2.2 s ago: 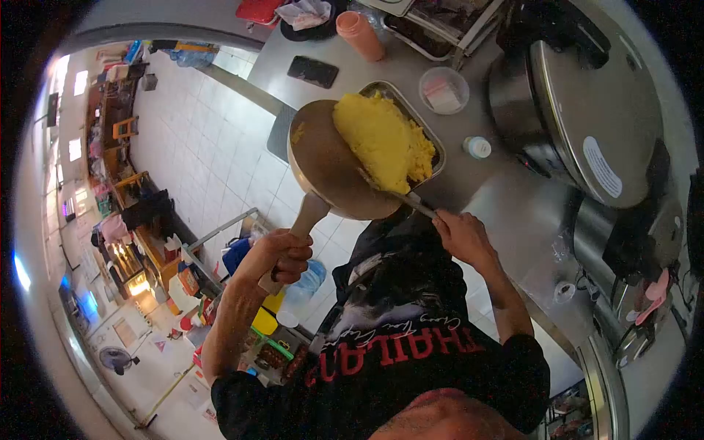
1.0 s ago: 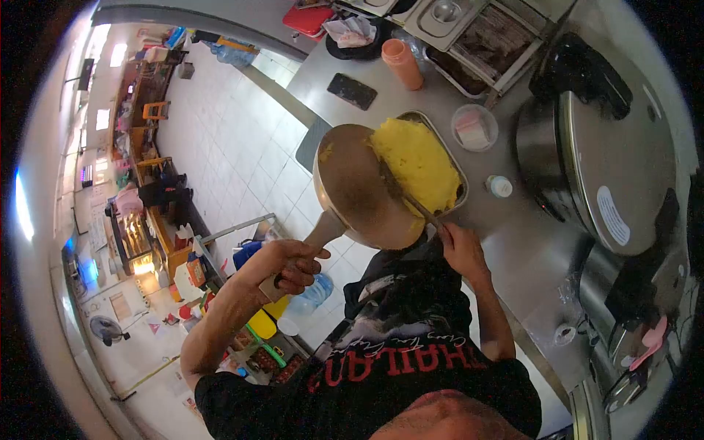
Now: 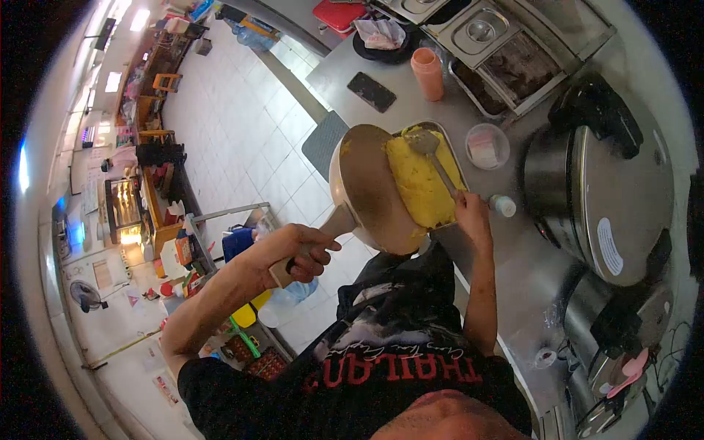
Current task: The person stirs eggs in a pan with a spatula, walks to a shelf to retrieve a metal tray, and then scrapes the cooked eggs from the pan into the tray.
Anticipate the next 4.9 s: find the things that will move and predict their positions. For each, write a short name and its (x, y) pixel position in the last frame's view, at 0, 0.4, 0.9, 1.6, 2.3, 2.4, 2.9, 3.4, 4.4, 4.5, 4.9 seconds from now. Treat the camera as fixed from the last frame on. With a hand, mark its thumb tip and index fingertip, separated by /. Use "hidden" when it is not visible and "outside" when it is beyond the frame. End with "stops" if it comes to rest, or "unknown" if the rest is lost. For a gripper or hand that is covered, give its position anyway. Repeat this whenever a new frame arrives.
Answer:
beige frying pan: (380, 190) (386, 188) (386, 189) (381, 185) (382, 190) (377, 189) (361, 194) (340, 196) (342, 196) (342, 196) (346, 202)
slotted spatula: (438, 166) (398, 201) (406, 197) (420, 227) (439, 233) (435, 228) (418, 188) (400, 189) (404, 205) (409, 207) (426, 195)
left hand: (327, 236)/(339, 248) (332, 234)/(341, 247) (333, 234)/(344, 245) (323, 225)/(334, 237) (317, 239)/(330, 249) (315, 239)/(328, 250) (310, 234)/(320, 248) (305, 237)/(311, 251) (290, 238)/(308, 252) (290, 239)/(309, 252) (289, 244)/(303, 254)
right hand: (458, 190)/(459, 200) (422, 240)/(425, 231) (427, 227)/(429, 210) (450, 259)/(447, 239) (466, 262)/(464, 243) (466, 264)/(464, 245) (446, 220)/(448, 210) (429, 218)/(432, 215) (438, 230)/(439, 223) (440, 230)/(442, 225) (458, 188)/(463, 187)

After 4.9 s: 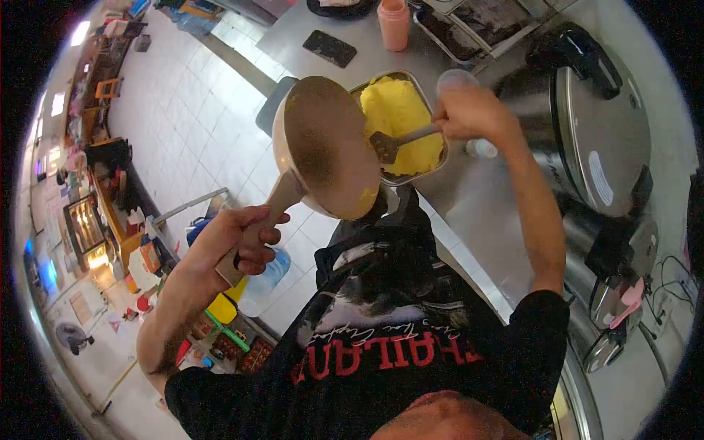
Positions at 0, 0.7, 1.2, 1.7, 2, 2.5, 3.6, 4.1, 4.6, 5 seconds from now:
beige frying pan: (328, 147) (297, 162) (294, 164) (310, 157) (315, 152) (342, 142) (346, 125) (343, 122) (337, 119) (334, 116)
slotted spatula: (409, 137) (389, 141) (379, 136) (404, 156) (414, 151) (368, 130) (378, 122) (358, 131) (377, 152) (404, 134)
left hand: (266, 209)/(284, 218) (255, 223)/(269, 231) (256, 222)/(269, 233) (246, 231)/(272, 241) (241, 242)/(265, 244) (259, 234)/(283, 238) (292, 240)/(302, 225) (303, 242)/(311, 228) (301, 247)/(309, 231) (298, 245)/(302, 230)
right hand: (444, 126)/(448, 125) (420, 137)/(422, 132) (416, 133)/(421, 129) (451, 165)/(452, 161) (469, 171)/(467, 164) (409, 165)/(412, 157) (390, 89)/(396, 78) (378, 101)/(389, 86) (423, 151)/(430, 150) (445, 161)/(448, 162)

